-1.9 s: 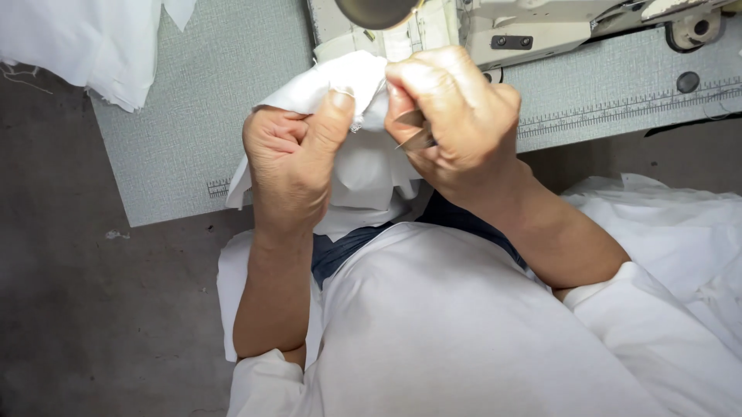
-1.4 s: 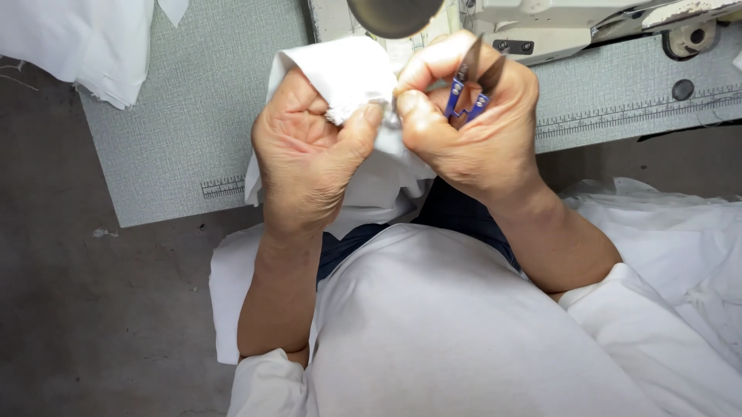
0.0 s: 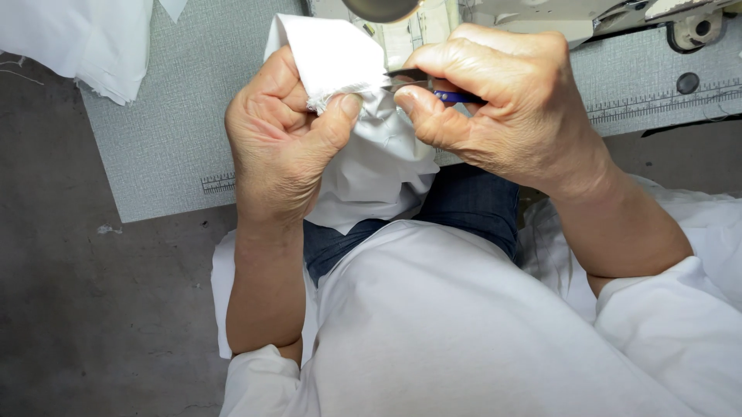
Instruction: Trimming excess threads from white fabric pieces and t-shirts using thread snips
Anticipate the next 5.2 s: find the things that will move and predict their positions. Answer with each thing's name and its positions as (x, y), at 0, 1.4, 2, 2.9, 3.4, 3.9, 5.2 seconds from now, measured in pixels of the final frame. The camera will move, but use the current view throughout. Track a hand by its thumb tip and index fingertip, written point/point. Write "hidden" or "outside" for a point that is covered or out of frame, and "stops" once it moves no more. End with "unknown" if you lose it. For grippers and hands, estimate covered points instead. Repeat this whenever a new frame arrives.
white fabric piece: (365, 116) (366, 99) (364, 94) (351, 116) (345, 107) (349, 95) (351, 101)
blue thread snips: (438, 90) (479, 99) (453, 98) (418, 107) (406, 124) (417, 123) (422, 129)
left hand: (356, 98)/(344, 47) (367, 103)/(357, 57) (367, 109)/(344, 60) (317, 86)/(315, 73) (321, 97)/(318, 84) (351, 105)/(322, 77) (354, 114)/(322, 86)
right hand: (402, 85)/(406, 71) (393, 115)/(423, 78) (401, 86)/(406, 99) (393, 135)/(384, 106) (369, 125)/(365, 115) (378, 121)/(377, 118) (384, 122)/(381, 116)

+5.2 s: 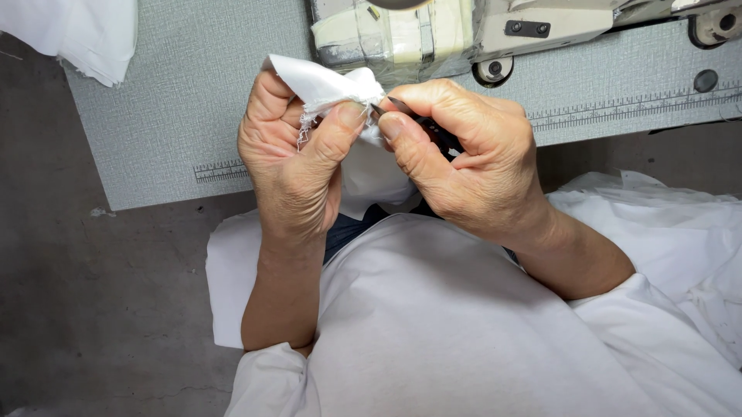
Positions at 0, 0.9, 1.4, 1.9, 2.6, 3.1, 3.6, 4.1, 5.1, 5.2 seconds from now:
white fabric piece: (354, 95) (355, 97) (351, 98) (369, 115) (360, 116) (359, 115) (366, 171) (341, 220) (315, 115) (345, 103)
blue thread snips: (429, 127) (426, 125) (424, 125) (464, 108) (483, 149) (466, 132) (413, 140) hidden hidden (396, 101)
left hand: (356, 110)/(323, 77) (357, 112)/(326, 82) (356, 114)/(324, 84) (359, 118)/(340, 88) (339, 122)/(328, 76) (337, 120)/(277, 52) (345, 123)/(321, 83) (274, 235)/(284, 203) (279, 96)/(321, 117) (312, 84)/(356, 110)
right hand: (389, 120)/(385, 112) (384, 119)/(385, 114) (384, 120)/(379, 109) (408, 110)/(413, 109) (419, 119)/(427, 140) (409, 131)/(416, 140) (376, 109)/(361, 107) (356, 122)/(368, 106) (365, 116)/(356, 113) (385, 113)/(373, 109)

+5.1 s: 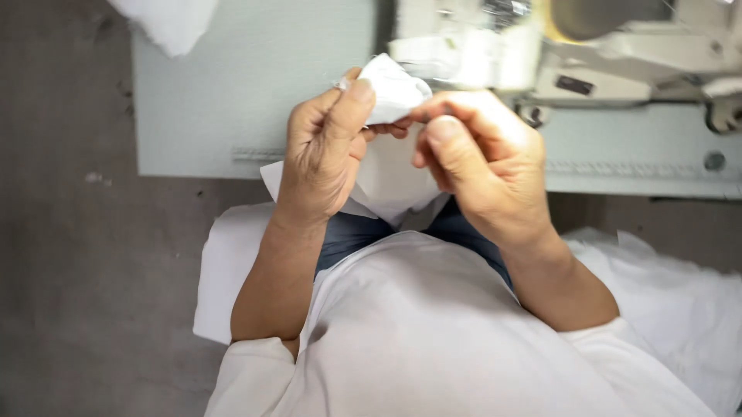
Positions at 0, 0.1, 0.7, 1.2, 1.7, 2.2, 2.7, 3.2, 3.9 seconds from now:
white fabric piece: (388, 114) (419, 108) (444, 110) (438, 117) (445, 122) (448, 123) (445, 124) (451, 128) (437, 128)
blue thread snips: hidden (463, 116) (501, 137) (492, 127) (508, 148) (516, 119) (502, 150) (513, 146) (488, 154)
left hand: (363, 90)/(391, 117) (397, 86)/(426, 117) (413, 94)/(430, 127) (407, 99)/(434, 122) (423, 113)/(439, 130) (418, 112)/(438, 135) (424, 116)/(411, 157) (439, 124)/(422, 161) (419, 111)/(401, 155)
right hand: (436, 122)/(423, 119) (454, 123)/(438, 119) (471, 126)/(461, 114) (478, 131)/(464, 122) (474, 138)/(469, 126) (498, 128)/(485, 129) (473, 140)/(466, 124) (478, 129)/(480, 132) (457, 145)/(453, 145)

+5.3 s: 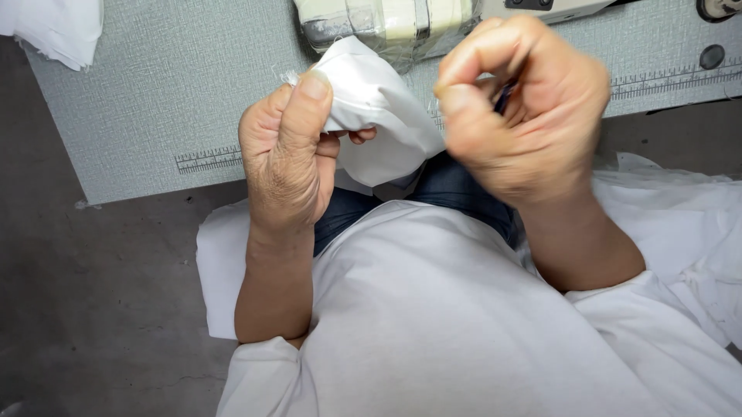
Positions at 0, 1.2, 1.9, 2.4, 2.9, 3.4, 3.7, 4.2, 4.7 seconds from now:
white fabric piece: (377, 110) (337, 105) (344, 115) (337, 117) (366, 126) (360, 126) (359, 126) (347, 120) (353, 122)
blue thread snips: (503, 98) (376, 203) (435, 148) (425, 166) (477, 125) (467, 144) (498, 178) (407, 140) (411, 132)
left hand: (322, 86)/(349, 119) (299, 91)/(317, 135) (366, 129)/(357, 110) (359, 127)/(334, 124) (360, 125)/(324, 106) (346, 120)/(303, 76) (338, 115)/(293, 76) (332, 119)/(309, 77) (339, 120)/(315, 81)
right hand: (445, 87)/(449, 96) (360, 144)/(333, 126) (389, 110)/(395, 119) (378, 112)/(377, 104) (397, 114)/(409, 122) (393, 156)/(401, 161) (414, 213)/(421, 217) (377, 143)/(374, 126) (380, 134)/(380, 122)

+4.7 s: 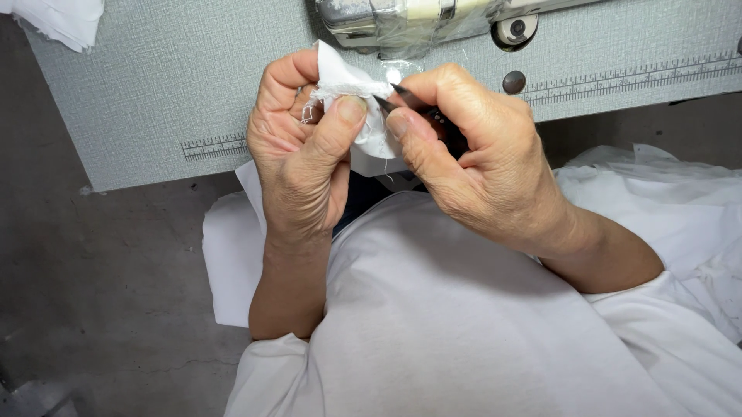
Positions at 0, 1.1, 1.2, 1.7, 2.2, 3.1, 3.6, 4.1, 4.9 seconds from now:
white fabric piece: (369, 107) (377, 117) (376, 119) (374, 120) (368, 125) (356, 131) (397, 131) (402, 121) (387, 99)
blue thread snips: (431, 118) (490, 147) (442, 149) (553, 81) (472, 134) (397, 185) (517, 73) (498, 55) (449, 115)
left hand: (354, 105)/(329, 62) (359, 108)/(320, 66) (366, 110)/(321, 67) (347, 104)/(308, 69) (353, 113)/(311, 79) (330, 115)/(325, 81) (343, 99)/(352, 103) (379, 121)/(381, 127) (379, 108)/(388, 106)
right hand: (398, 120)/(397, 107) (410, 116)/(428, 77) (404, 106)/(400, 81) (463, 96)/(457, 96) (397, 114)/(398, 122) (379, 162)/(374, 92) (423, 66)/(445, 106) (406, 46)/(438, 64) (417, 114)/(413, 108)

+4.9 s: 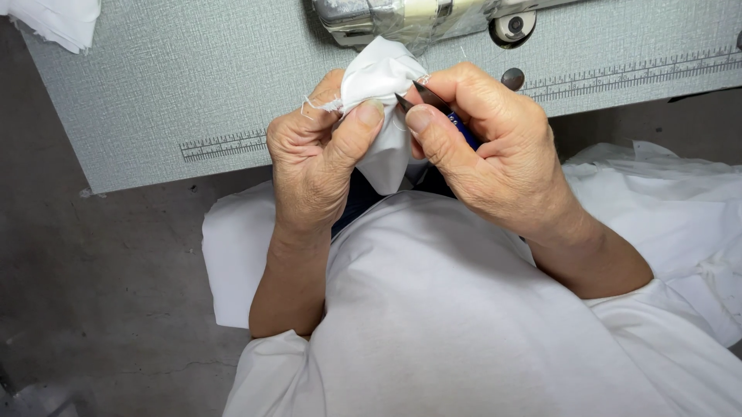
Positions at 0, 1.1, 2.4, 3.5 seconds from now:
white fabric piece: (385, 98) (398, 110) (387, 126) (419, 153)
blue thread snips: (448, 114) (499, 120) hidden (718, 49)
left hand: (377, 107)/(386, 106) (378, 116)/(334, 163) (361, 117)/(357, 121) (367, 10)/(371, 22)
right hand: (415, 114)/(411, 108) (441, 95)/(439, 100) (669, 118)/(675, 124) (453, 101)/(476, 98)

